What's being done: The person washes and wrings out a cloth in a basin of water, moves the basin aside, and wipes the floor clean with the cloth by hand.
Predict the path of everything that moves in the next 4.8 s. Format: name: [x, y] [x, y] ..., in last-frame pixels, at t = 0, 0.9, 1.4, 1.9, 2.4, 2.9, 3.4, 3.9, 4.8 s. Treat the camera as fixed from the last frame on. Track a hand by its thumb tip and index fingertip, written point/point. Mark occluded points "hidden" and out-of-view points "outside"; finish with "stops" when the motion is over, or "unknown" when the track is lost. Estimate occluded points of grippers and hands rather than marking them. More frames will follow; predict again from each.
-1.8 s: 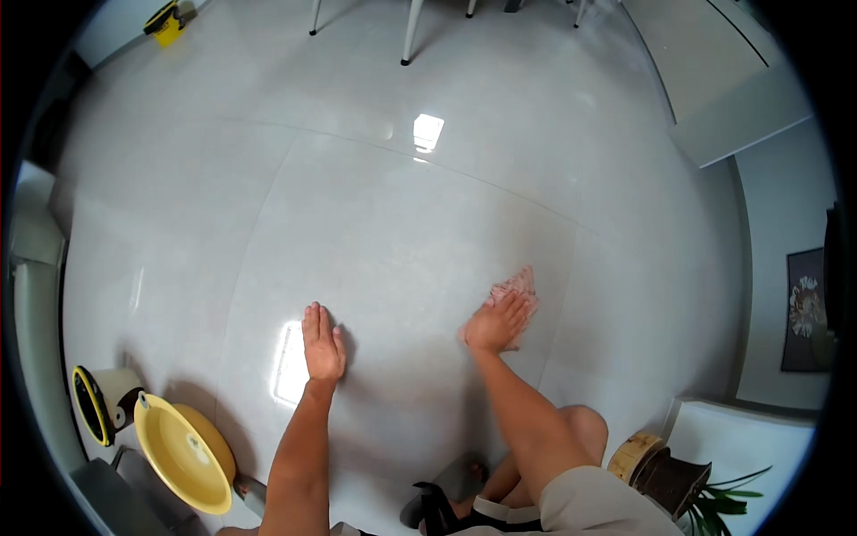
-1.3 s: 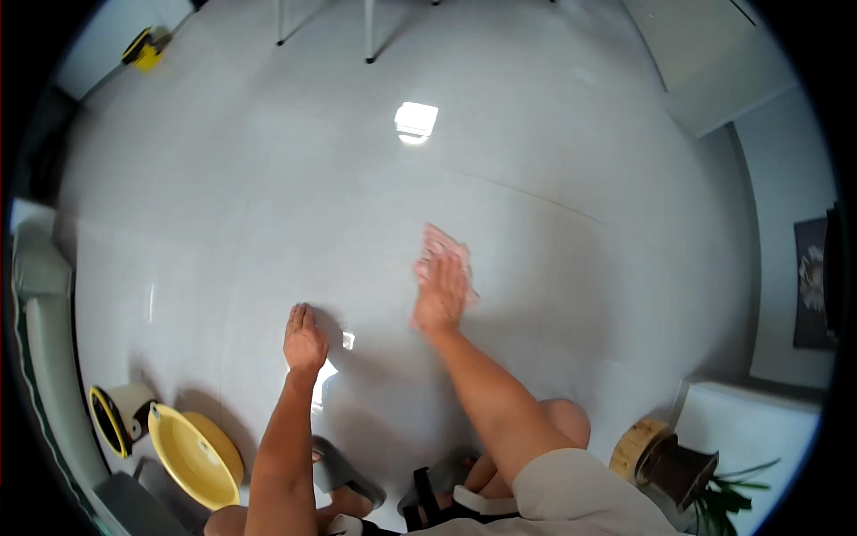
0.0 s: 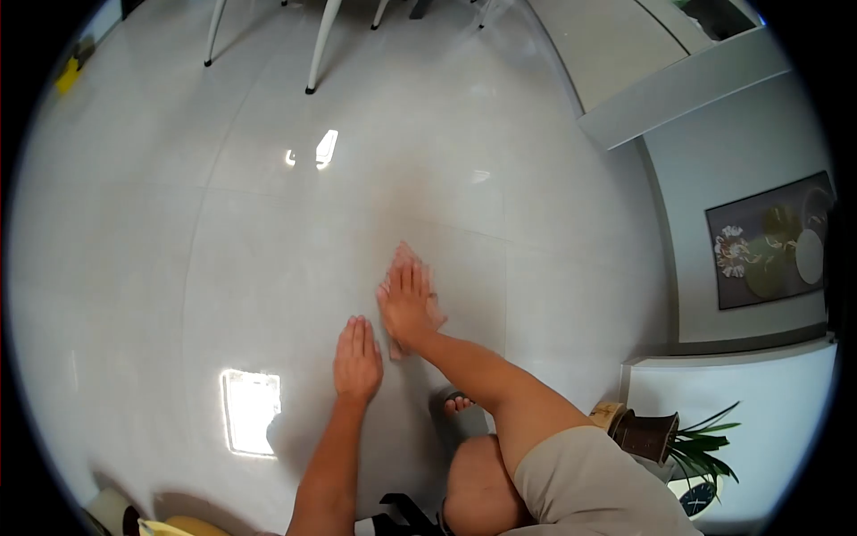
pink cloth: [408, 292] [407, 251] [471, 262] [503, 264] [501, 262] [499, 259] [497, 258] [519, 255] [504, 240]
left hand: [373, 345]/[364, 322] [387, 334]/[372, 310] [395, 325]/[380, 302] [407, 297]/[394, 274] [407, 297]/[394, 273] [407, 296]/[395, 272] [425, 281]/[413, 259] stops
right hand: [379, 292]/[392, 266] [374, 253]/[385, 225] [447, 255]/[453, 237] [486, 253]/[487, 239] [481, 254]/[484, 235] [480, 254]/[479, 238] [481, 255]/[480, 241] [506, 254]/[499, 242] [483, 244]/[482, 243]

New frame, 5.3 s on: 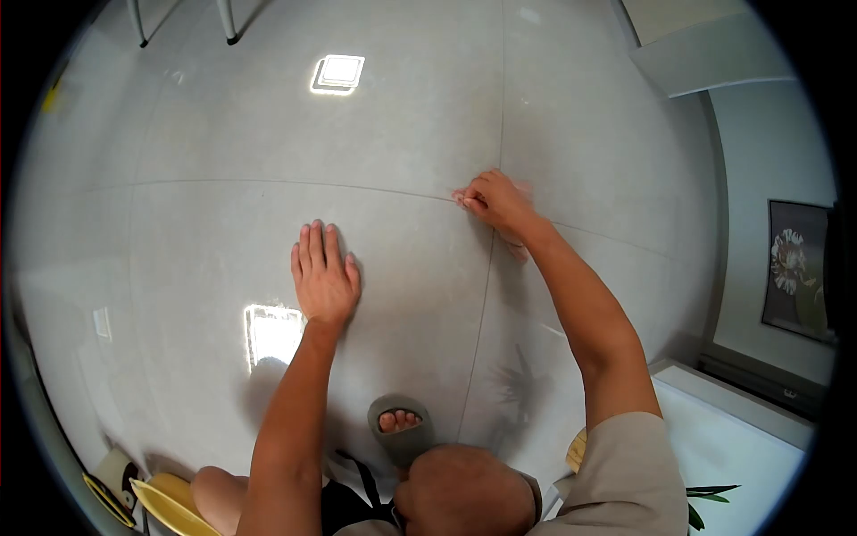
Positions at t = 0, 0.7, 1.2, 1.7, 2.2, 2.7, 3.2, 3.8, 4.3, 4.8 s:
pink cloth: [501, 206] [495, 201] [495, 203] [518, 224] [399, 200] [493, 226] [533, 242] [477, 223] [512, 235] [520, 237]
left hand: [345, 255]/[328, 225] [346, 257]/[330, 227] [347, 260]/[330, 231] [345, 257]/[329, 227] [315, 276]/[306, 246] [322, 272]/[314, 243] [367, 253]/[362, 221] [377, 244]/[372, 215] [349, 255]/[344, 227] [350, 257]/[345, 229]
right hand: [464, 198]/[468, 198] [453, 196]/[459, 197] [454, 199]/[456, 198] [498, 235]/[497, 208] [363, 216]/[380, 176] [466, 218]/[486, 195] [505, 230]/[512, 214] [443, 220]/[450, 195] [486, 223]/[506, 200] [493, 219]/[515, 201]

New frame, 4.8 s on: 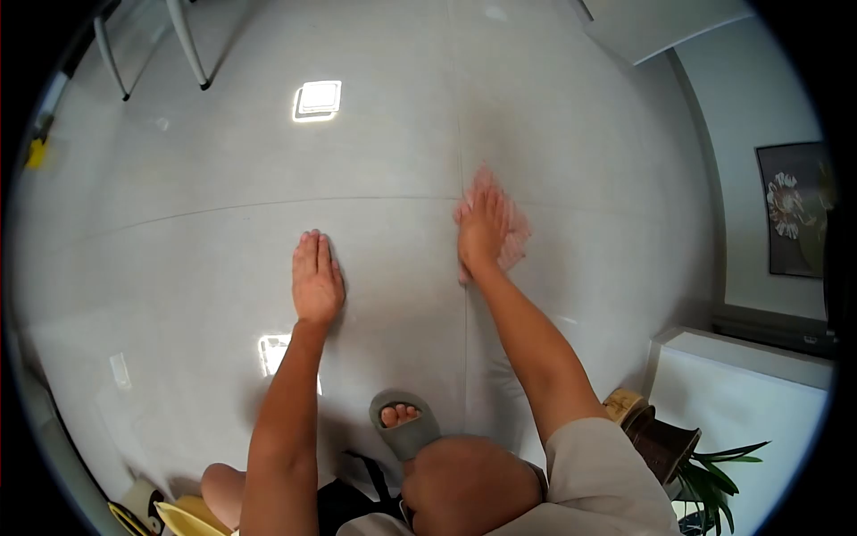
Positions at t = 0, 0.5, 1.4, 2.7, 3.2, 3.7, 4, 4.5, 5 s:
pink cloth: [491, 222] [340, 213] [286, 227] [271, 392] [265, 362] [198, 341] [248, 432] [243, 431] [218, 411]
left hand: [331, 263]/[322, 238] [288, 290]/[276, 264] [217, 358]/[201, 340] [197, 402]/[181, 387] [198, 412]/[182, 402] [197, 420]/[183, 407] [199, 442]/[183, 434] [194, 449]/[181, 441] [197, 464]/[184, 458]
right hand: [462, 209]/[482, 189] [300, 224]/[314, 190] [262, 253]/[263, 218] [277, 419]/[254, 395] [277, 394]/[254, 373] [207, 367]/[186, 345] [267, 461]/[242, 446] [265, 457]/[240, 447] [235, 434]/[213, 421]

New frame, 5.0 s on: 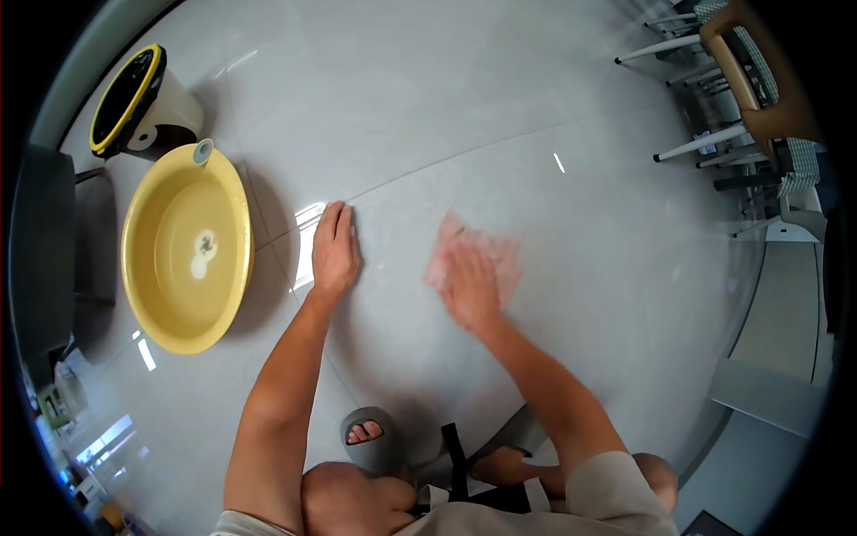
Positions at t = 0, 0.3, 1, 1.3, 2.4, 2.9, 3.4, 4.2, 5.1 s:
pink cloth: [473, 261] [429, 207] [423, 194] [457, 181] [441, 192] [438, 190] [399, 205] [412, 241] [480, 239]
left hand: [347, 230]/[346, 206] [342, 234]/[343, 206] [344, 234]/[344, 205] [347, 232]/[347, 204] [345, 236]/[347, 207] [322, 242]/[318, 217] [325, 240]/[320, 213] [326, 241]/[321, 214] [385, 220]/[387, 191]
right hand: [439, 284]/[444, 253] [396, 223]/[399, 194] [399, 202]/[398, 179] [427, 188]/[428, 166] [412, 193]/[410, 175] [407, 195]/[407, 174] [371, 212]/[368, 191] [383, 267]/[375, 239] [452, 266]/[450, 238]

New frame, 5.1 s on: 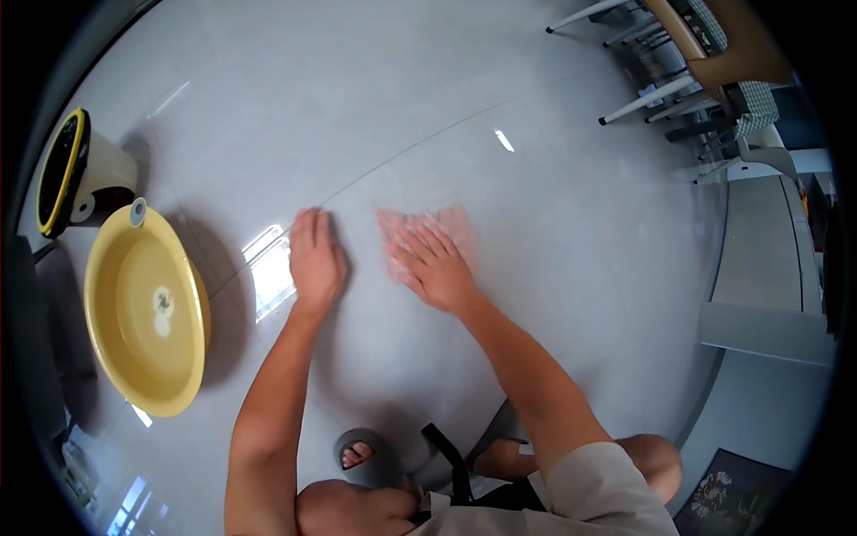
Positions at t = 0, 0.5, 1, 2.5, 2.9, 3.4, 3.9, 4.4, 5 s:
pink cloth: [427, 243] [431, 216] [480, 287] [510, 256] [470, 183] [559, 218] [484, 195] [399, 154] [414, 181]
left hand: [326, 244]/[322, 213] [367, 210]/[354, 184] [368, 209]/[355, 185] [422, 207]/[411, 182] [421, 207]/[413, 181] [421, 206]/[412, 180] [393, 208]/[382, 181] [372, 213]/[353, 184] [372, 217]/[353, 186]
right hand: [404, 276]/[395, 248] [398, 210]/[431, 185] [461, 289]/[487, 263] [498, 250]/[524, 237] [453, 175]/[478, 154] [546, 197]/[560, 193] [470, 197]/[481, 170] [380, 153]/[410, 128] [386, 179]/[424, 157]

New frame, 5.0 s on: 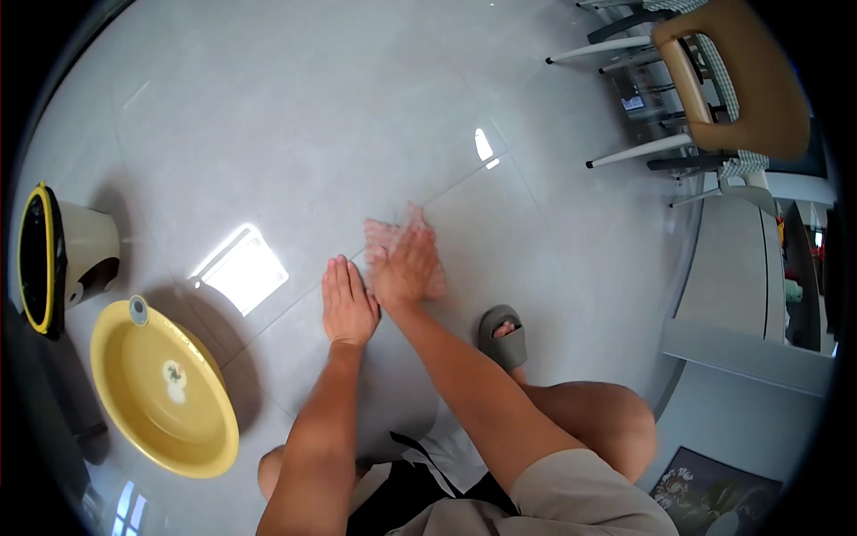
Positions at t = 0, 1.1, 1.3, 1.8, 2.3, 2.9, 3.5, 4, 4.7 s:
pink cloth: [406, 253] [439, 198] [492, 216] [445, 179] [467, 184] [507, 168] [490, 170] [503, 167] [463, 142]
left hand: [367, 292]/[348, 263] [384, 257]/[362, 236] [407, 233]/[376, 213] [404, 235]/[374, 215] [414, 224]/[385, 203] [420, 223]/[394, 200] [419, 225]/[394, 202] stops
right hand: [378, 250]/[416, 228] [423, 217]/[435, 183] [475, 224]/[497, 198] [432, 189]/[437, 159] [456, 192]/[457, 172] [494, 175]/[497, 159] [461, 171]/[473, 151] [486, 162]/[499, 142] [444, 151]/[445, 123]

